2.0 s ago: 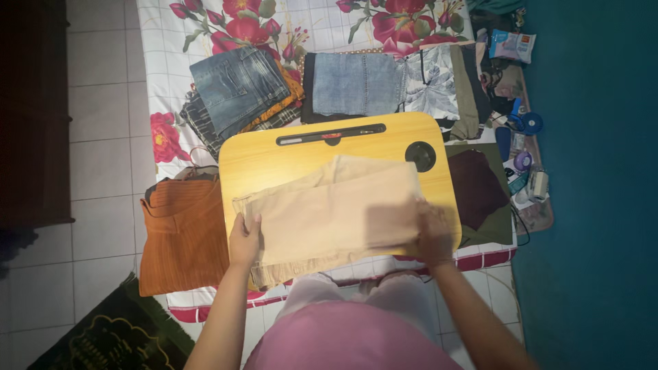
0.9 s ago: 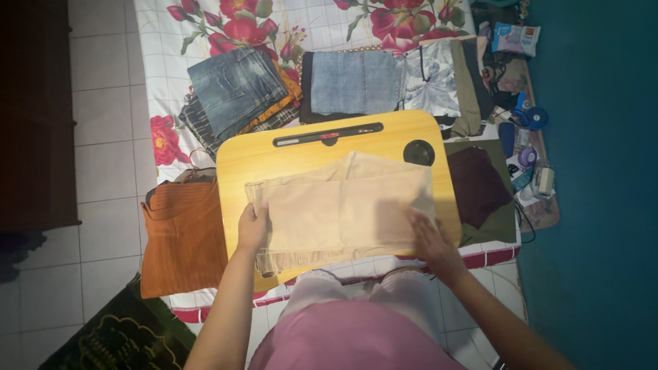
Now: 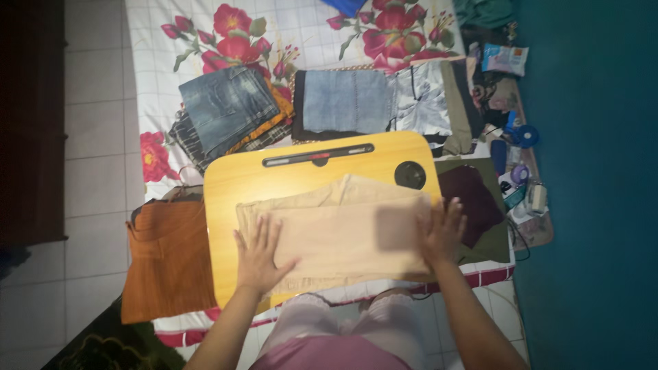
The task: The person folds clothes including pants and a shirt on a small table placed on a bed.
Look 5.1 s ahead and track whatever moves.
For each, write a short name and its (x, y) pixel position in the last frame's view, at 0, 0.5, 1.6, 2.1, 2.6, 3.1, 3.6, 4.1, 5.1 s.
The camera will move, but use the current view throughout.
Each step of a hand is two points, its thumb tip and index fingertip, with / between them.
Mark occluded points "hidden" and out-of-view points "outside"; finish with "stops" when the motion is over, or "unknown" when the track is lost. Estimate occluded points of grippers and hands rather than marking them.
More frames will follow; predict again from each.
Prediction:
beige pants: (337, 234) (364, 229) (313, 232) (318, 231) (363, 204) (358, 204) (416, 214) (426, 234) (439, 222)
folded maroon garment: (471, 201) (471, 201) (471, 201) (471, 201) (471, 201) (471, 201) (454, 205) (443, 208) (546, 224)
left hand: (297, 259)/(276, 221) (303, 247)/(305, 232) (310, 241)/(301, 216) (301, 233)/(290, 229) (393, 262)/(387, 238) (358, 209)/(318, 187) (426, 225)/(410, 223) (427, 248)/(415, 238) (426, 241)/(406, 231)
right hand: (418, 218)/(442, 201) (420, 230)/(426, 226) (320, 238)/(317, 211) (338, 217)/(360, 210) (419, 226)/(429, 207) (390, 215)/(388, 212) (454, 216)/(476, 211) (444, 221)/(449, 214) (540, 236)/(552, 235)

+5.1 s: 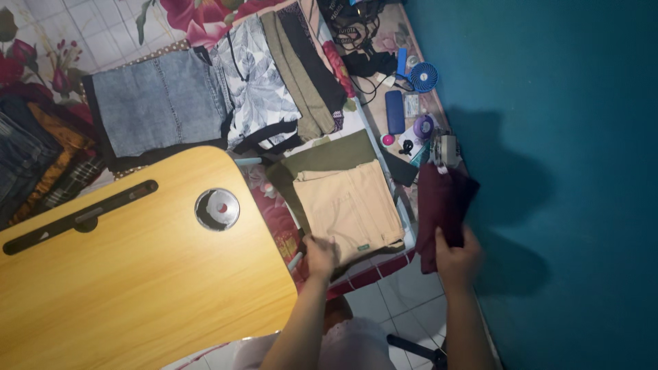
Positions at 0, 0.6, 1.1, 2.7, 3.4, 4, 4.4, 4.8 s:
beige pants: (347, 211) outside stops
folded maroon garment: (443, 211) (345, 205) (316, 227) stops
dark blue faded jeans: (23, 154) (23, 154) (23, 154) (249, 113) (189, 230) (166, 245) (171, 235) (169, 239)
left hand: (333, 240)/(309, 232) (327, 272)/(329, 254) (62, 265)/(28, 247) (59, 285)/(58, 268) (110, 310)/(116, 304) (64, 340)/(33, 355) (162, 275)/(133, 248) (158, 289)/(125, 258)
right hand: (437, 228)/(453, 221) (352, 217)/(370, 190) (229, 170)/(244, 158) (306, 72)/(307, 36) (210, 273)/(198, 260) (209, 276)/(210, 270) (205, 199)/(191, 164) (218, 201)/(201, 170)

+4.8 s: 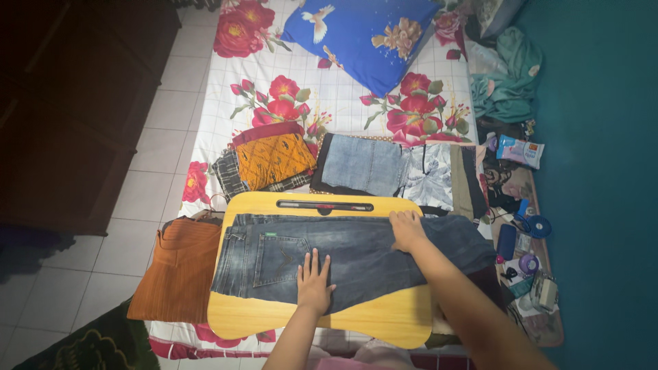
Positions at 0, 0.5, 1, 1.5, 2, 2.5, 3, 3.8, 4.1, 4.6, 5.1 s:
dark blue faded jeans: (350, 257) (340, 283) (348, 288) (371, 290) (342, 285) (332, 282) (327, 283) (339, 272) (337, 262) (346, 247) (334, 234)
left hand: (333, 287)/(327, 255) (324, 294)/(332, 271) (271, 254)/(274, 250) (259, 324)/(271, 304) (276, 349)/(279, 309) (278, 333)/(275, 298) (262, 324)/(250, 291) (270, 319)/(252, 290) (268, 309)/(245, 286) (331, 207)/(329, 179) (299, 168)/(302, 166)
right hand: (393, 247)/(392, 223) (401, 326)/(388, 306) (459, 281)/(477, 269) (532, 317)/(540, 286) (426, 324)/(439, 292) (407, 281)/(417, 268) (386, 311)/(393, 283) (375, 309)/(386, 277) (371, 296)/(380, 265) (388, 218)/(396, 194) (413, 214)/(422, 200)

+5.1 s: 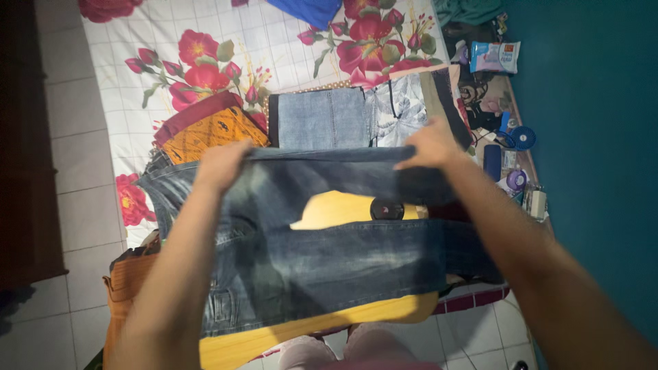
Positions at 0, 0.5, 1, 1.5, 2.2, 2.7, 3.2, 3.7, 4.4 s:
dark blue faded jeans: (308, 236) (322, 230) (337, 250) (343, 248) (348, 238) (345, 234) (363, 300) (336, 238) (334, 233)
left hand: (245, 154)/(249, 150) (182, 201)/(176, 192) (239, 318)/(231, 299) (207, 293)/(185, 305) (200, 286)/(192, 294) (193, 285)/(189, 280) (72, 361)/(94, 350) (225, 276)/(189, 278) (223, 237)/(201, 219)
right hand: (399, 171)/(406, 149) (510, 182)/(517, 176) (451, 256)/(443, 266) (475, 246)/(464, 238) (480, 245)/(469, 242) (493, 222)/(477, 216) (590, 195)/(657, 194) (351, 247)/(353, 216) (322, 205)/(324, 195)

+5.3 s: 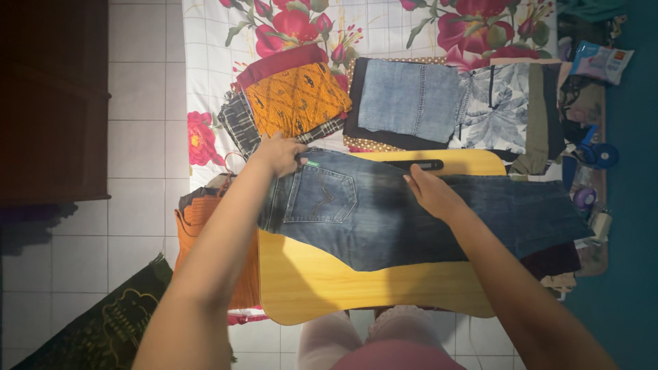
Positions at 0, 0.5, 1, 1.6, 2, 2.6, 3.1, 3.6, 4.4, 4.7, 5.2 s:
dark blue faded jeans: (411, 216) (400, 227) (393, 220) (395, 228) (391, 227) (395, 225) (388, 248) (392, 244) (394, 246) (393, 239) (470, 256)
left hand: (305, 163)/(306, 149) (299, 175)/(298, 150) (362, 281)/(360, 257) (362, 279)/(356, 264) (355, 277)/(349, 267) (360, 277)/(355, 263) (332, 302)/(354, 265) (385, 240)/(383, 223) (393, 210)/(387, 206) (402, 216)/(397, 202) (314, 253)/(297, 236)
right hand: (405, 178)/(415, 176) (404, 198)/(421, 181) (404, 316)/(395, 300) (393, 251)/(394, 219) (399, 259)/(405, 223) (415, 263)/(398, 239) (463, 259)/(446, 239) (526, 251)/(516, 239) (566, 232)/(564, 219) (529, 227)/(514, 227) (649, 218)/outside

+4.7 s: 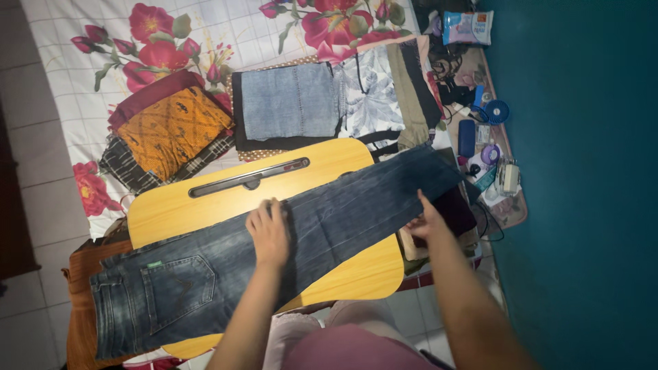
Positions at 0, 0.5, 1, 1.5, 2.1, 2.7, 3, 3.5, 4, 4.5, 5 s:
dark blue faded jeans: (293, 238) (339, 238) (277, 257) (274, 256) (283, 254) (275, 243) (265, 239) (242, 240) (247, 241) (270, 252) (477, 264)
left hand: (286, 216)/(278, 204) (207, 275)/(191, 263) (162, 279)/(195, 255) (200, 273)/(190, 259) (194, 272)/(183, 271) (230, 267)/(215, 231) (210, 246)/(224, 234) (197, 237)/(202, 228) (219, 251)/(214, 254) (259, 284)/(262, 253) (467, 322)/(476, 289)
right hand: (419, 192)/(409, 195) (464, 165)/(485, 157) (314, 286)/(307, 265) (324, 214)/(327, 189) (329, 210)/(332, 199) (363, 229)/(384, 225) (328, 219)/(345, 213) (258, 269)/(267, 246) (286, 250)/(292, 225) (308, 249)/(299, 234) (489, 274)/(479, 272)

